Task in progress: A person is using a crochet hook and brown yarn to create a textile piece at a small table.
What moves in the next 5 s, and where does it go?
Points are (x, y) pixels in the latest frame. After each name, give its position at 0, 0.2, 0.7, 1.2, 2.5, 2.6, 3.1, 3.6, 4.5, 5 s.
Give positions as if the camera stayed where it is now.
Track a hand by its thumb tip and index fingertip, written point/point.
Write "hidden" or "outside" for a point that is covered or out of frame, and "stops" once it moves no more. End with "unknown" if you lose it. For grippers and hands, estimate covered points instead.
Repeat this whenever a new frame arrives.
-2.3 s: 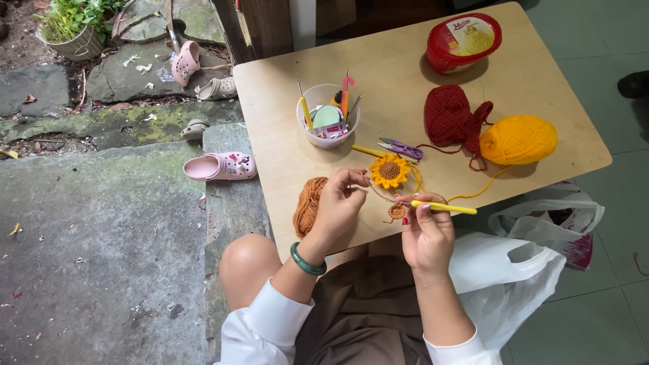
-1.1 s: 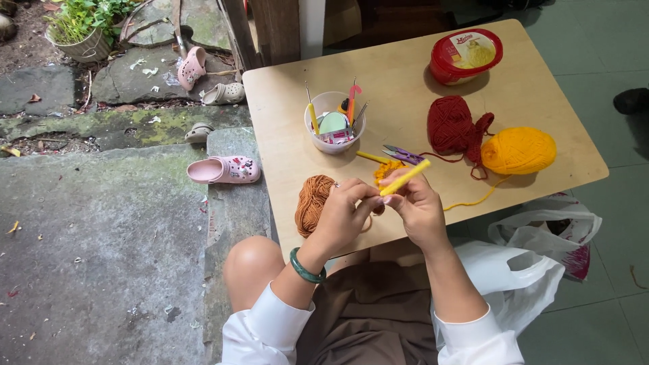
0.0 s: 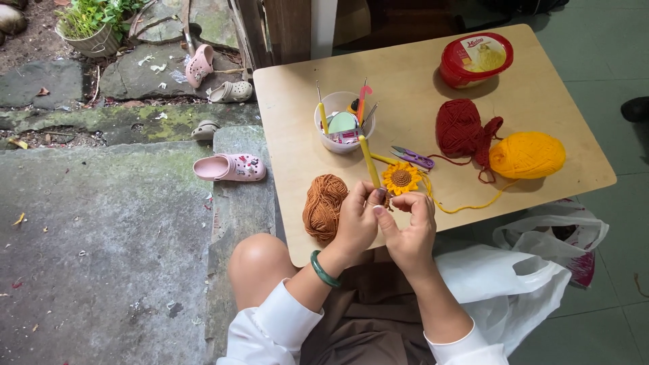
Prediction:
yellow crochet hook: (370, 165) (386, 177) (382, 168) (380, 165) (435, 216) (429, 209) (348, 148) (340, 139) (326, 132) (337, 138)
small brown crochet piece: (386, 201) (389, 202) (392, 205) (389, 204) (404, 222) (397, 216) (357, 179) (352, 174) (345, 171) (351, 176)
left hand: (380, 190)/(384, 193) (383, 195)/(382, 200) (386, 195)/(385, 201) (380, 194)/(380, 199) (403, 216)/(404, 214) (397, 211)/(400, 215) (347, 172)/(353, 178) (345, 165)/(350, 170) (334, 163)/(340, 166) (341, 168)/(347, 170)
right hand: (377, 207)/(396, 201) (390, 202)/(396, 204) (410, 196)/(398, 205) (388, 209)/(386, 216) (404, 220)/(398, 221) (404, 221)/(401, 219) (430, 266)/(436, 260) (352, 291)/(348, 263) (324, 299)/(313, 286) (342, 246)/(339, 242)

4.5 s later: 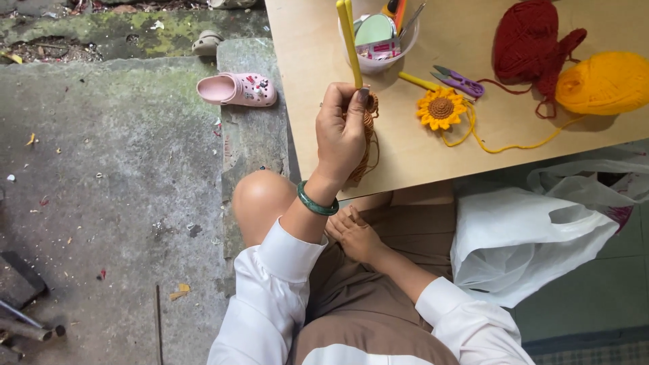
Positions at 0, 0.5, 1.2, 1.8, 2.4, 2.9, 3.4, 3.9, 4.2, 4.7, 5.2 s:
yellow crochet hook: (351, 49) (364, 57) (378, 60) (376, 61) (379, 61) (379, 58) (367, 57) (418, 83) (424, 90) (442, 98) (449, 102)
small brown crochet piece: (371, 103) (378, 110) (387, 114) (386, 114) (388, 114) (389, 113) (389, 114) (412, 140) (418, 146) (425, 155) (428, 157)
left hand: (358, 92)/(365, 96) (367, 98)/(374, 102) (379, 103)/(384, 108) (376, 103)/(383, 107) (379, 103)/(384, 106) (382, 100)/(387, 104) (382, 101)/(388, 103) (411, 126)/(411, 133) (417, 131)/(419, 134) (430, 139)/(430, 143) (429, 141)/(433, 144)
right hand: (335, 236)/(324, 224) (358, 188)/(355, 182) (361, 207)/(370, 209) (364, 217)/(351, 213) (357, 222)/(358, 219) (354, 223)/(348, 214) (350, 224)/(353, 222) (418, 208)/(421, 211) (437, 180)/(445, 185) (439, 176)/(446, 181) (442, 169)/(446, 168)

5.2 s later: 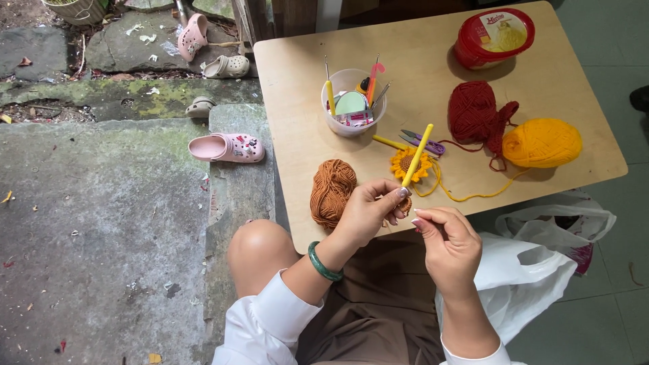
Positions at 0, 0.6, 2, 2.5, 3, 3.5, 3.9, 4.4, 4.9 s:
yellow crochet hook: (417, 158) (424, 167) (416, 164) (419, 178) (421, 185) (430, 197) (424, 188) (420, 184) (418, 180)
small brown crochet piece: (404, 205) (401, 206) (402, 213) (408, 216) (408, 216) (410, 217) (412, 215) (408, 212) (407, 210)
left hand: (404, 191)/(407, 193) (401, 193)/(404, 192) (404, 196)/(408, 200) (409, 204)/(416, 202) (410, 206)/(416, 205) (412, 206)/(418, 207) (409, 205)/(415, 204) (407, 200)/(413, 200) (406, 199)/(411, 198)
right hand: (415, 216)/(418, 214) (431, 203)/(425, 201) (415, 217)/(417, 214) (412, 228)/(445, 211) (408, 227)/(443, 207) (411, 223)/(444, 203) (409, 218)/(437, 208) (405, 215)/(433, 209) (405, 213)/(432, 206)

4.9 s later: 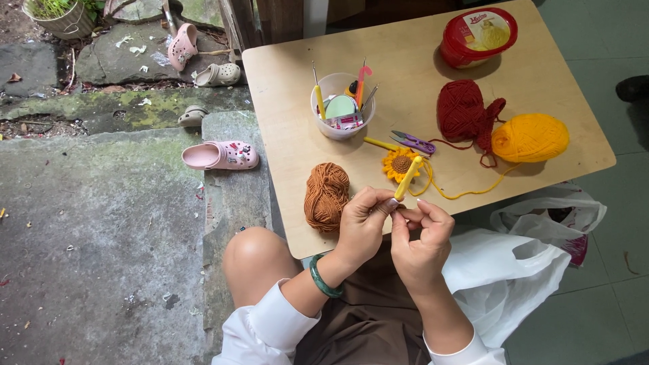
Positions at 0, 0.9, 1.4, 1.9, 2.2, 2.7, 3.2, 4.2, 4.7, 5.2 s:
yellow crochet hook: (407, 179) (438, 221) (451, 233) (447, 245) (461, 233) (469, 234) (460, 235) (461, 240) (473, 246) (474, 255)
small brown crochet piece: (398, 210) (397, 228) (415, 223) (405, 231) (415, 234) (421, 233) (413, 230) (411, 233) stops
left hand: (396, 199)/(401, 197) (394, 203)/(409, 202) (407, 220)/(416, 214) (399, 227)/(401, 223) (405, 228)/(409, 226) (401, 221)/(419, 211) (409, 231)/(416, 207) (405, 231)/(414, 212) stops
right hand: (396, 212)/(421, 204) (428, 223)/(423, 216) (431, 223)/(440, 221) (421, 231)/(426, 234) (440, 231)/(445, 230) (451, 232)/(457, 232) (439, 231)/(448, 231) (437, 235)/(443, 236) (442, 238)/(442, 244) (440, 242)/(437, 249)

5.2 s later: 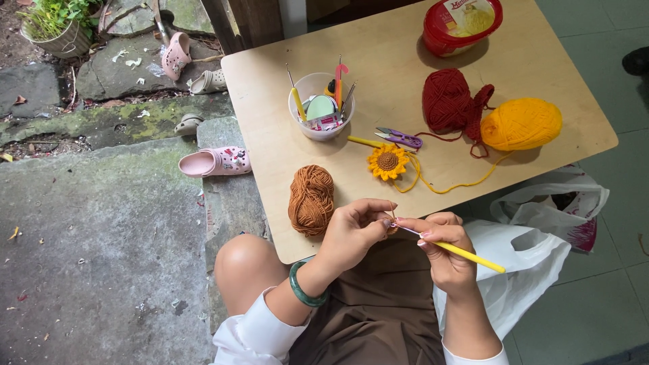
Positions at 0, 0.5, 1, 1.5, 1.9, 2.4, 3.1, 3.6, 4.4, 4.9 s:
yellow crochet hook: (456, 250) (464, 238) (466, 239) (464, 239) (469, 245) (454, 268) (447, 275) (444, 278) (453, 264) (456, 269)
small brown crochet piece: (390, 227) (395, 230) (396, 232) (400, 233) (400, 234) (397, 227) (404, 226) (409, 230) (403, 232) (400, 227)
left hand: (391, 225)/(396, 207) (397, 226)/(401, 208) (396, 225)/(400, 208) (399, 227)/(403, 211) (395, 226)/(400, 210) (390, 219)/(395, 205) (396, 224)/(392, 197) (400, 230)/(390, 193) stops
right hand: (422, 238)/(419, 245) (432, 233)/(432, 237) (435, 234)/(437, 242) (433, 234)/(438, 239) (436, 240)/(439, 247) (425, 243)/(427, 251) (423, 247)/(426, 252) (424, 253)/(428, 253) (427, 245)/(424, 249) (429, 244)/(429, 251)

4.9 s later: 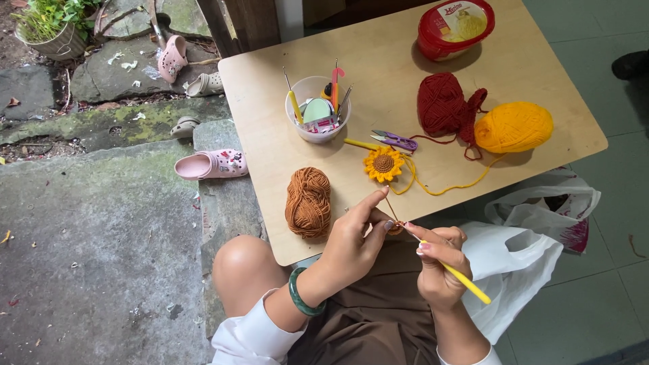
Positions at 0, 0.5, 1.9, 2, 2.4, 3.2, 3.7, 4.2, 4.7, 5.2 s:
yellow crochet hook: (451, 269) (452, 268) (454, 262) (453, 262) (453, 260) (447, 268) (444, 273) (456, 267) (464, 269) (469, 271)
small brown crochet piece: (396, 228) (392, 225) (401, 235) (401, 236) (399, 238) (398, 235) (401, 236) (410, 248) (404, 247) (398, 254)
left hand: (386, 224)/(386, 191) (383, 222)/(389, 193) (397, 229)/(400, 201) (398, 230)/(400, 201) (400, 238)/(402, 210) (397, 235)/(402, 204) (394, 238)/(413, 211) (408, 247)/(416, 208) (401, 247)/(413, 207) (395, 256)/(415, 220)
right hand: (425, 245)/(424, 252) (421, 245)/(420, 247) (426, 248)/(432, 248) (425, 248)/(431, 248) (426, 250)/(431, 247) (417, 250)/(421, 243) (419, 247)/(416, 248) (429, 256)/(427, 257) (436, 259)/(441, 261) (440, 261)/(439, 265)

